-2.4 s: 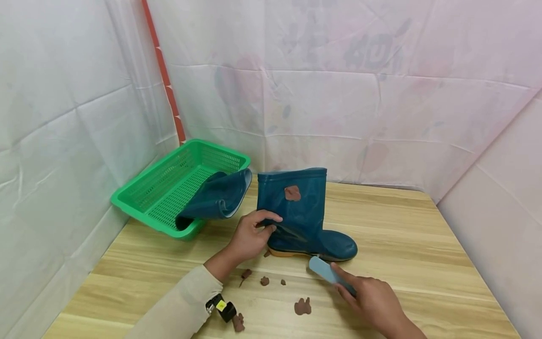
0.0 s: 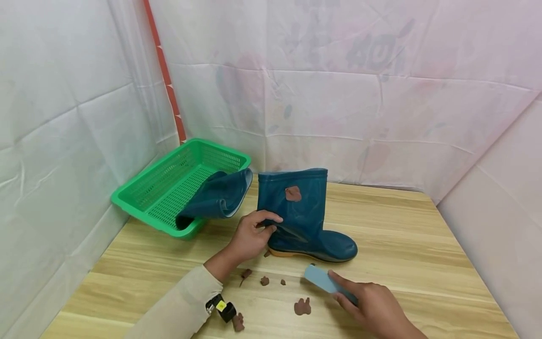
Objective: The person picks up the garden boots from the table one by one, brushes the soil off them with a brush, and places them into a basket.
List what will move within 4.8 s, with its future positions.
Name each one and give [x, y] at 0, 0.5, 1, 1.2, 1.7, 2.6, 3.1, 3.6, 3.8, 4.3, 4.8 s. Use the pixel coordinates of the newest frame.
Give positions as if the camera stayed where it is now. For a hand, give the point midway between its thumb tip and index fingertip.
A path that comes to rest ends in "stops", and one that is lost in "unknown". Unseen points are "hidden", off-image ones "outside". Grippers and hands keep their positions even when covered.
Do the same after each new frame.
light blue scrub brush: [327, 282] [331, 283] [323, 296] [332, 278] [326, 271] [316, 229] [310, 217] [312, 224] [312, 213] [311, 224] [307, 217]
right hand: [337, 287] [339, 290] [331, 298] [338, 282] [336, 275] [328, 234] [322, 223] [323, 229] [323, 219] [323, 230] [317, 222]

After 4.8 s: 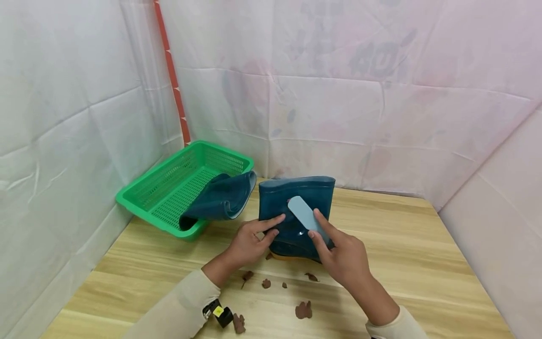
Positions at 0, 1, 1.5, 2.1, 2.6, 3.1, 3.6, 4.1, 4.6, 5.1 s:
light blue scrub brush: [309, 220] [311, 227] [303, 224] [319, 226] [315, 217] [320, 218] [314, 225] [321, 223] [313, 229] [320, 222]
brown patch of soil: [290, 201] [296, 201] [300, 203] [299, 204] [296, 211] [297, 210] [293, 211] [300, 205] [296, 205] [301, 200]
right hand: [320, 225] [321, 232] [316, 230] [329, 232] [326, 223] [330, 224] [324, 231] [332, 231] [324, 234] [331, 229]

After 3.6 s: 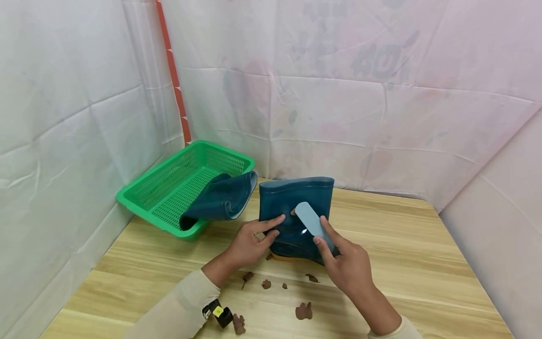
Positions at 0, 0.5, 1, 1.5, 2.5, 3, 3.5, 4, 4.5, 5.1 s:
light blue scrub brush: [315, 226] [323, 224] [314, 230] [321, 223] [316, 227] [318, 240] [317, 233] [326, 237] [317, 240] [317, 246]
brown patch of soil: [294, 212] [301, 206] [297, 206] [303, 201] [297, 203] [296, 217] [298, 207] [304, 214] [297, 215] [297, 250]
right hand: [325, 232] [333, 232] [325, 235] [332, 230] [327, 233] [329, 245] [326, 238] [337, 243] [327, 245] [328, 252]

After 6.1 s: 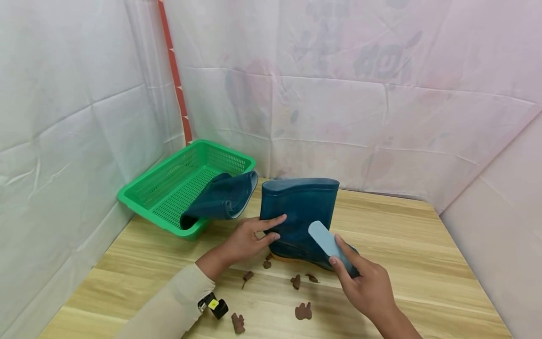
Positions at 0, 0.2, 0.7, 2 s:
teal rubber boot: [302, 225] [302, 226] [297, 225] [300, 202]
light blue scrub brush: [329, 246] [335, 249] [333, 263] [337, 276]
left hand: [287, 230] [286, 230] [285, 220] [284, 199]
right hand: [341, 252] [347, 255] [345, 269] [347, 281]

